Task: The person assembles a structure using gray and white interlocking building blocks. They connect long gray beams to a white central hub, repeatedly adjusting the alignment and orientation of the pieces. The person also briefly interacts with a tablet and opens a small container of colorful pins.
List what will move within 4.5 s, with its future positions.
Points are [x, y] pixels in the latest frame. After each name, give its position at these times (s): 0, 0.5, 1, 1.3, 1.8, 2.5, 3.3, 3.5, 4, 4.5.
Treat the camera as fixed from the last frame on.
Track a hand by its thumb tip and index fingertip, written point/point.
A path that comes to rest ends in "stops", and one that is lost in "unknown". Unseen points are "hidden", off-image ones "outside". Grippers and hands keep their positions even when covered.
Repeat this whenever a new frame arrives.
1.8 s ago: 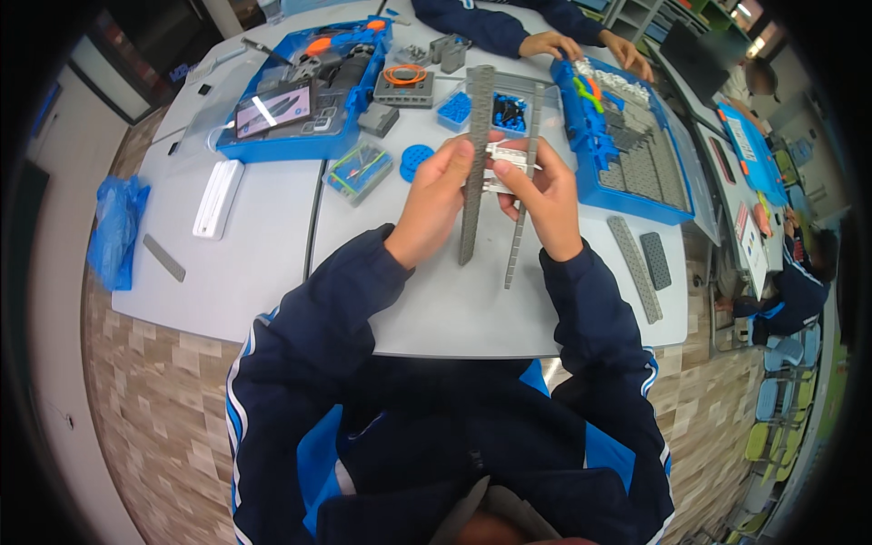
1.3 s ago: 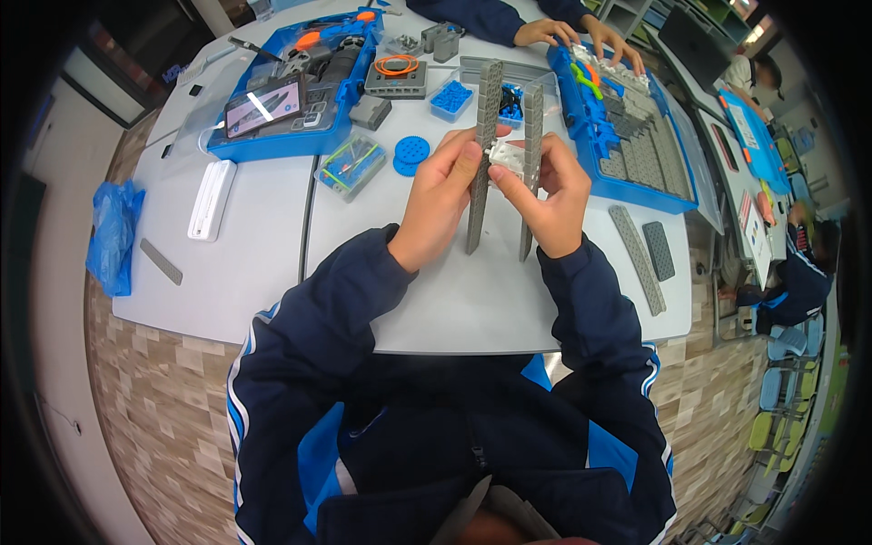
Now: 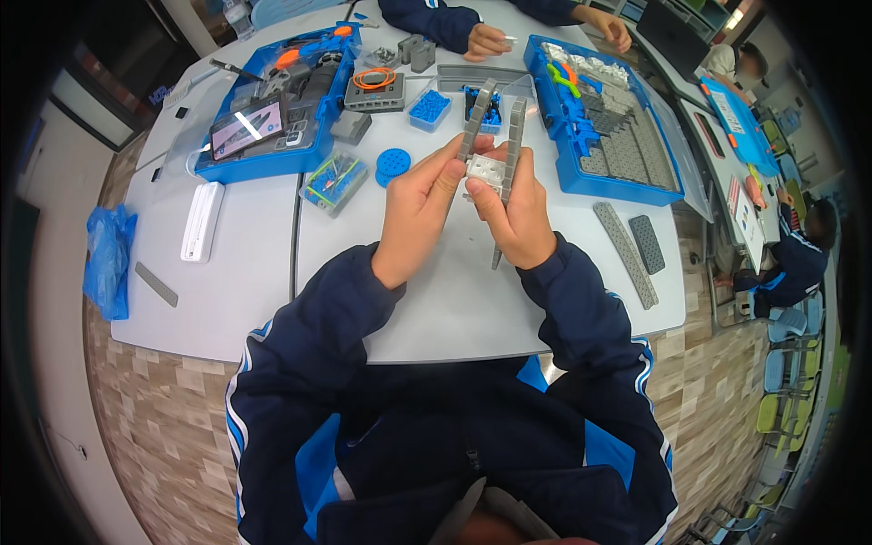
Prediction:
long gray perforated beam: [463, 153] [458, 157] [455, 173] [470, 172] [453, 199] [437, 205] [432, 204] [429, 212] [431, 232] [432, 239]
long gray beam with white hub: [501, 173] [492, 175] [489, 179] [515, 188] [503, 194] [482, 202] [486, 205] [468, 209] [461, 223] [461, 231]
left hand: [463, 161]/[476, 136] [452, 165]/[464, 142] [453, 169]/[465, 152] [455, 167]/[483, 153] [443, 130]/[509, 131] [422, 147]/[491, 154] [386, 121]/[503, 138] [394, 114]/[504, 160] [411, 148]/[479, 193] [404, 159]/[476, 198]
right hand: [468, 183]/[481, 148] [463, 187]/[478, 151] [460, 191]/[477, 160] [470, 198]/[487, 164] [468, 197]/[475, 163] [447, 204]/[460, 154] [448, 212]/[452, 163] [437, 197]/[437, 179] [437, 200]/[431, 199] [439, 206]/[430, 205]

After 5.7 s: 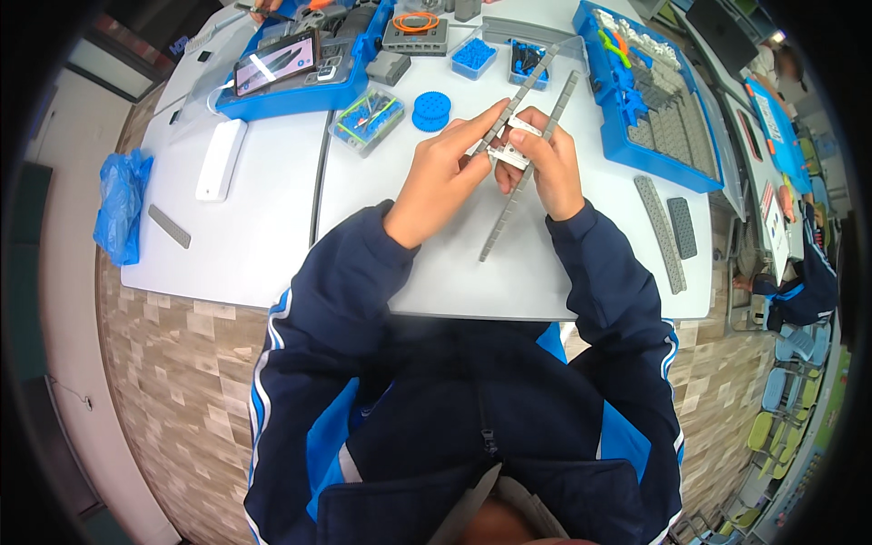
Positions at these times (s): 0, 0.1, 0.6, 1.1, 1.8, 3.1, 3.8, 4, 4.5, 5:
long gray perforated beam: [492, 134] [491, 135] [495, 157] [495, 162] [501, 175] [466, 150] [477, 152] [482, 136] [474, 170] [475, 180]
long gray beam with white hub: [527, 155] [527, 157] [536, 165] [617, 175] [554, 193] [523, 152] [524, 154] [529, 154] [528, 152] [505, 162]
left hand: [485, 161]/[500, 104] [488, 163]/[503, 102] [495, 109]/[520, 123] [537, 175]/[525, 163] [517, 202]/[517, 144] [497, 179]/[502, 120] [497, 185]/[512, 113] [508, 184]/[507, 98] [462, 72]/[517, 109] [468, 100]/[492, 127]
right hand: [511, 132]/[502, 141] [514, 133]/[503, 141] [503, 160]/[505, 131] [626, 136]/[585, 174] [558, 122]/[493, 178] [522, 172]/[521, 114] [507, 179]/[522, 104] [514, 180]/[522, 99] [503, 172]/[506, 118] [485, 187]/[487, 137]

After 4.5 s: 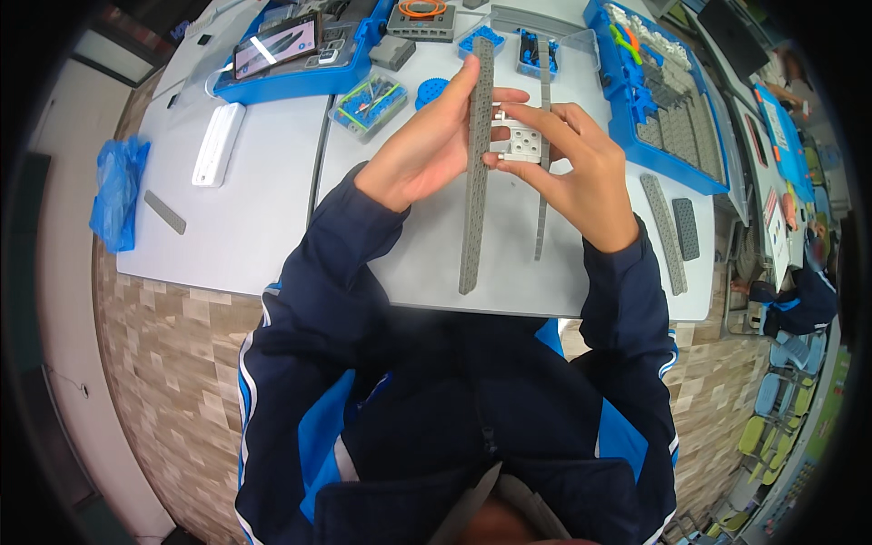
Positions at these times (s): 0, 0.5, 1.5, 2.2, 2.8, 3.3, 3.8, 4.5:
long gray perforated beam: [478, 161] [478, 171] [471, 178] [462, 180] [463, 181] [463, 187] [460, 194] [455, 176]
long gray beam with white hub: [535, 144] [511, 154] [503, 155] [500, 159] [499, 159] [496, 164] [490, 167] [492, 159]
left hand: [471, 59]/[525, 99] [475, 88]/[498, 117] [470, 98]/[501, 115] [455, 99]/[504, 112] [456, 100]/[503, 114] [458, 106]/[500, 120] [448, 112]/[483, 132] [444, 87]/[493, 95]
right hand: [509, 164]/[514, 108] [489, 178]/[493, 127] [484, 176]/[488, 130] [476, 176]/[484, 130] [478, 179]/[485, 135] [471, 180]/[475, 134] [468, 184]/[468, 140] [483, 178]/[475, 126]

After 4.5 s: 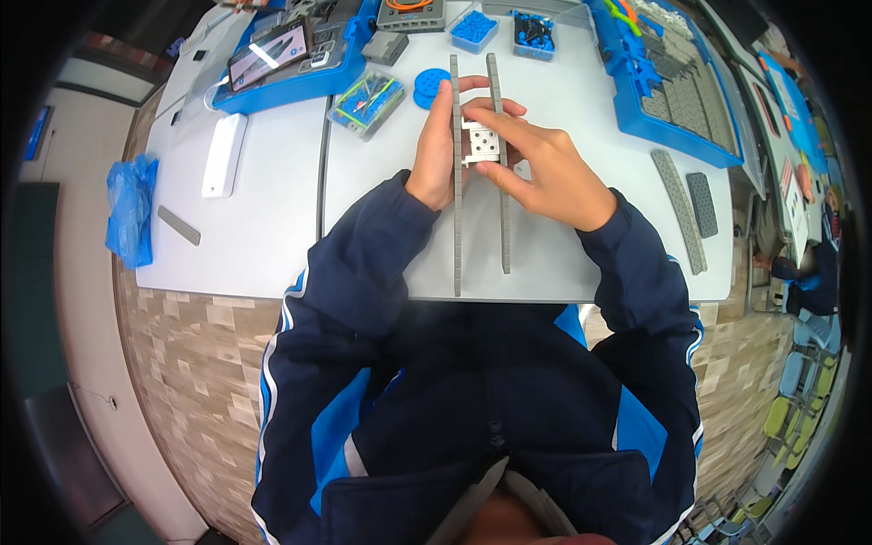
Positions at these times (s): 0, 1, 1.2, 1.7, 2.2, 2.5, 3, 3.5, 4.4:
long gray perforated beam: [458, 166] [453, 164] [432, 146] [397, 91] outside [585, 13] outside outside hidden
long gray beam with white hub: [493, 146] [480, 145] [463, 119] [441, 70] outside [597, 7] outside outside outside
left hand: [437, 78]/[489, 81] [389, 69]/[482, 91] [331, 71]/[447, 72] [278, 67]/[405, 28] outside [466, 9]/[492, 23] [445, 27]/[473, 35] [423, 6]/[455, 13] [300, 65]/[280, 55]
right hand: [485, 166]/[472, 114] [477, 170]/[477, 100] [464, 172]/[484, 92] [453, 130]/[457, 57] [500, 40]/[521, 7] outside outside/[571, 2] outside [568, 83]/[541, 82]

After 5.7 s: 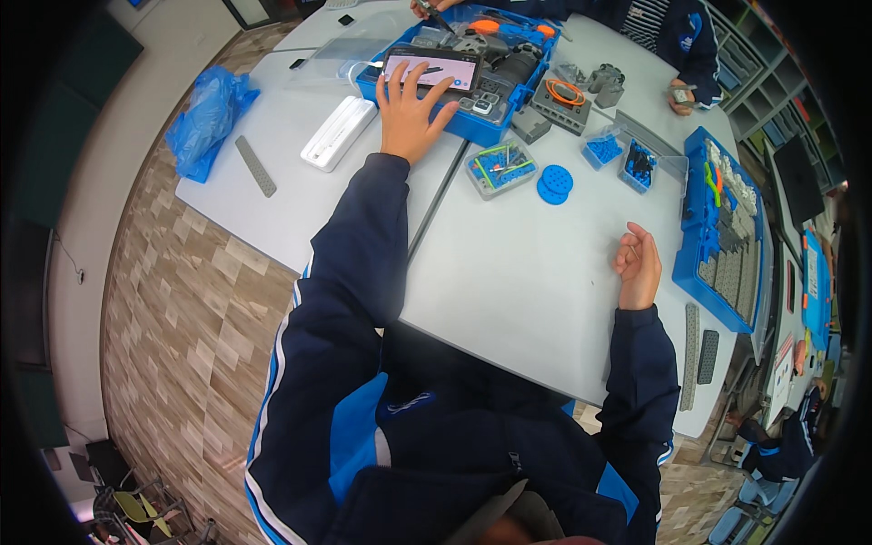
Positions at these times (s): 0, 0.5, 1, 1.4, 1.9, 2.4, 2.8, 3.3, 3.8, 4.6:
left hand: [454, 105]/[453, 83] [457, 105]/[454, 78] [432, 92]/[414, 70] [436, 94]/[418, 73] [437, 94]/[421, 73] [437, 91]/[424, 69] [499, 142]/[498, 116] [509, 147]/[506, 121] stops
right hand: [650, 234]/[628, 225] [650, 235]/[628, 225] [650, 235]/[629, 225] [649, 235]/[628, 225] [648, 235]/[627, 225] [644, 234]/[627, 225] [630, 194]/[623, 186] [623, 80]/[617, 71] [631, 92]/[627, 81] [642, 83]/[644, 75]

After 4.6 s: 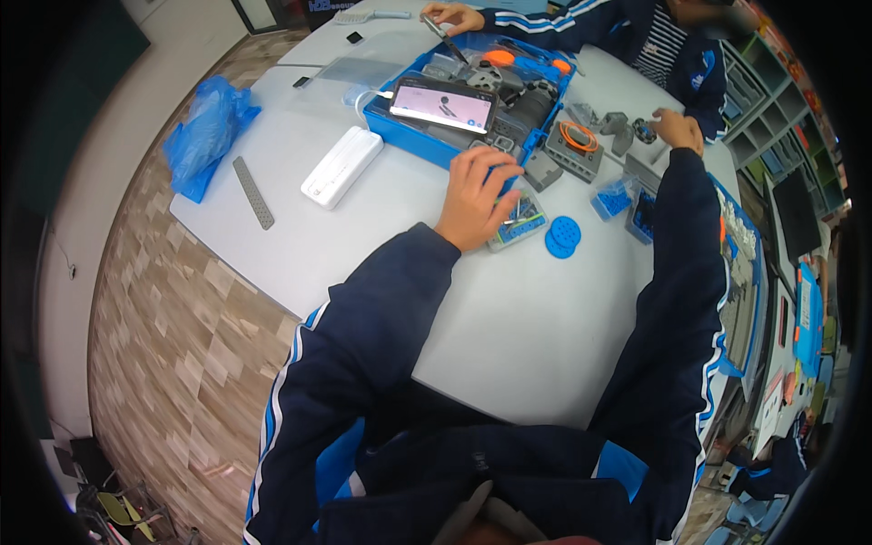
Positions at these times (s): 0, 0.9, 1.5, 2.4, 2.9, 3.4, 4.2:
left hand: [516, 194]/[518, 174] [447, 125]/[449, 109] [452, 132]/[451, 106] [444, 127]/[444, 110] [449, 123]/[450, 107] [455, 122]/[459, 101] [454, 121]/[457, 97]
right hand: [651, 123]/[654, 114] [585, 398]/[578, 356] [587, 401]/[581, 360] stops

